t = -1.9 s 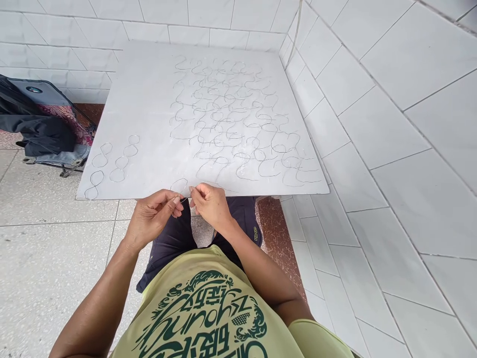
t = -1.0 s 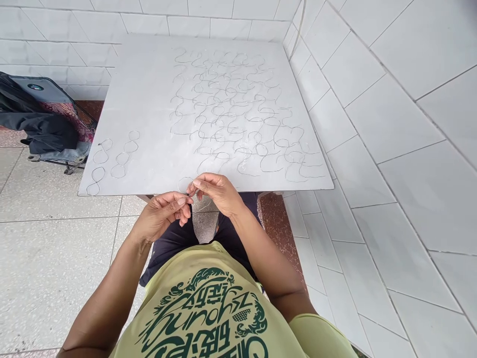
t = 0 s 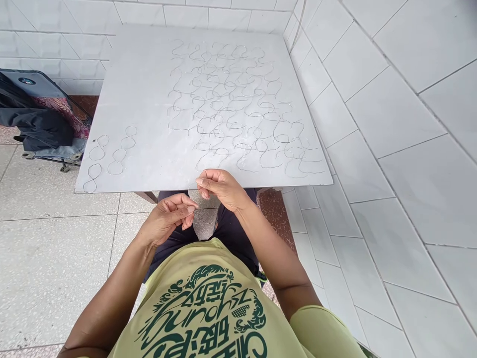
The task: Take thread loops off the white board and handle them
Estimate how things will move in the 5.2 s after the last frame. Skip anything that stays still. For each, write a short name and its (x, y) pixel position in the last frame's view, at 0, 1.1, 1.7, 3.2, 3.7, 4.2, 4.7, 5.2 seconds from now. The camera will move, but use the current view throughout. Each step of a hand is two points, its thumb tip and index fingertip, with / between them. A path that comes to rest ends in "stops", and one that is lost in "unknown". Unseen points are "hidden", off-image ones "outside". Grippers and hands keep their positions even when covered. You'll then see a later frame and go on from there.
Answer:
thin bent wire loop: (198, 199) (187, 192) (186, 186) (178, 200) (182, 196) (186, 197) (189, 203) (185, 208)
left hand: (196, 207)/(197, 208) (178, 187)/(182, 195) (173, 176)/(175, 184) (172, 195)/(177, 193) (185, 200)/(182, 206) (190, 200)/(187, 204) (185, 192)/(192, 184) (161, 182)/(180, 190)
right hand: (195, 179)/(201, 189) (190, 192)/(191, 198) (202, 181)/(200, 183) (182, 211)/(180, 213) (183, 214)/(183, 218) (188, 213)/(189, 217) (191, 216)/(191, 220) (187, 221)/(188, 225)

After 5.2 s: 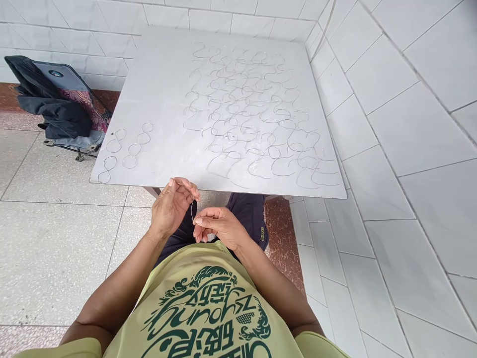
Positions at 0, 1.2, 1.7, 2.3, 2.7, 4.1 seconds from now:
thin bent wire loop: (194, 207) (191, 200) (193, 198) (194, 197) (194, 197) (191, 138)
left hand: (174, 178)/(190, 188) (169, 181)/(191, 184) (195, 201)/(192, 212) (193, 202)/(186, 213) (194, 203)/(188, 214) (185, 143)/(176, 149)
right hand: (195, 220)/(194, 224) (205, 203)/(194, 209) (200, 201)/(195, 210) (204, 197)/(201, 211) (210, 194)/(204, 208) (241, 204)/(236, 212)

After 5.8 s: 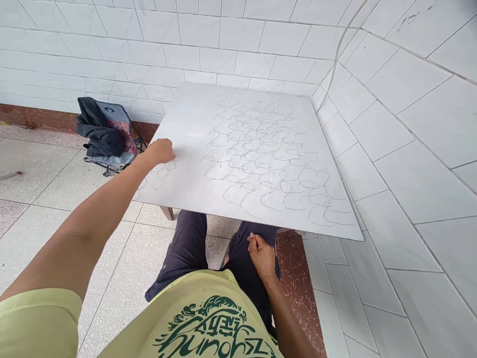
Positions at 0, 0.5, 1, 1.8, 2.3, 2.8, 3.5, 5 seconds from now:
thin bent wire loop: (174, 156) (182, 147) (197, 154) (225, 204) (220, 209) (221, 213) (222, 213) (209, 219)
left hand: (172, 158)/(170, 154) (177, 147)/(178, 149) (194, 153)/(197, 151) (226, 213)/(223, 204) (224, 213)/(221, 215) (220, 216)/(218, 216) (213, 221)/(220, 220) (199, 204)/(212, 194)
right hand: (251, 235)/(248, 242) (252, 236)/(247, 243) (235, 225)/(228, 233) (233, 195)/(229, 199) (222, 210)/(220, 208) (231, 205)/(226, 215) (234, 203)/(227, 212) (212, 223)/(214, 233)

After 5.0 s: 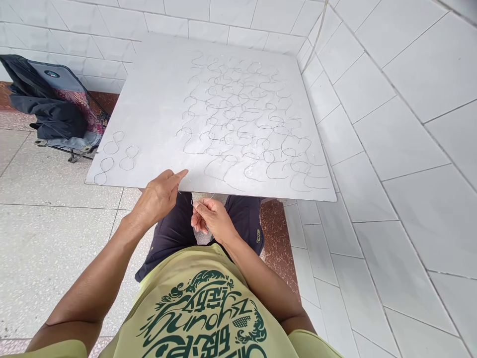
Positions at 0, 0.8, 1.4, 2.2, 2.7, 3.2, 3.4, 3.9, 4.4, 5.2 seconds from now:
thin bent wire loop: (189, 198) (195, 197) (198, 194) (197, 197) (196, 196) (193, 197) stops
left hand: (176, 184)/(190, 172) (183, 187)/(194, 179) (193, 187)/(189, 178) (186, 193)/(188, 180) (194, 193)/(193, 178) (186, 191)/(195, 185) (186, 191)/(194, 186) (188, 194)/(195, 190) (193, 192)/(195, 177) (190, 187)/(191, 193)
right hand: (192, 202)/(195, 212) (200, 195)/(198, 210) (206, 192)/(201, 206) (200, 195)/(195, 209) (200, 196)/(196, 210) (197, 199)/(194, 214) (194, 199)/(192, 215) (192, 200)/(193, 216) (198, 198)/(192, 213) (189, 214)/(190, 217)

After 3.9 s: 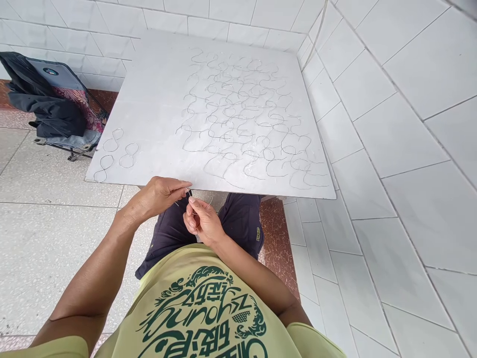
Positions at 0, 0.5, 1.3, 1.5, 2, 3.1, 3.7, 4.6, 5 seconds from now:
thin bent wire loop: (189, 196) (192, 194) (191, 196) (190, 195) (189, 199) (187, 154) (186, 158) stops
figure-eight wire loop: (129, 154) (129, 154) (129, 154) (129, 154) (129, 154) (129, 154) (129, 154) (141, 169) (148, 175)
left hand: (188, 191)/(194, 187) (193, 189)/(194, 175) (189, 184)/(190, 190) (188, 182)/(189, 187) (188, 184)/(187, 193) (179, 147)/(184, 150) (101, 133)/(101, 135) (146, 194)/(150, 180) (142, 196)/(153, 189)
right hand: (192, 197)/(192, 213) (197, 195)/(191, 209) (188, 211)/(189, 213) (194, 203)/(191, 210) (193, 207)/(192, 216) (201, 207)/(199, 217) (208, 215)/(208, 224) (197, 216)/(198, 226) (190, 218)/(192, 227)

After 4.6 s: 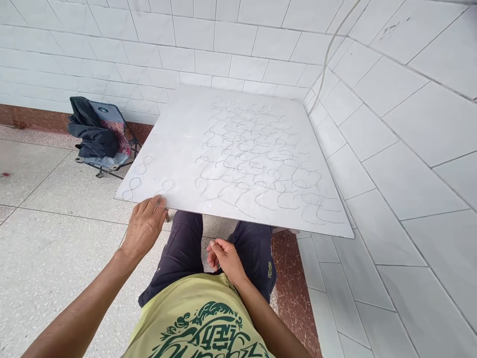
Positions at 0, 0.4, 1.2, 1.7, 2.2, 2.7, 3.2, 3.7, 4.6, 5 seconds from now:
figure-eight wire loop: (165, 190) (170, 196) (207, 227) (211, 230) (209, 229) (207, 228) (205, 227) (204, 229) (204, 229) (200, 226)
left hand: (166, 213)/(171, 201) (162, 215)/(172, 209) (197, 231)/(197, 234) (207, 235)/(206, 236) (205, 234)/(207, 236) (203, 236)/(204, 235) (204, 232)/(202, 235) (201, 237)/(201, 237) stops
right hand: (210, 240)/(209, 251) (203, 241)/(203, 251) (214, 222)/(208, 230) (213, 232)/(210, 242) (212, 232)/(208, 234) (216, 226)/(212, 238) (218, 229)/(211, 235) (221, 234)/(215, 243) (215, 248)/(216, 245) (213, 244)/(216, 244)

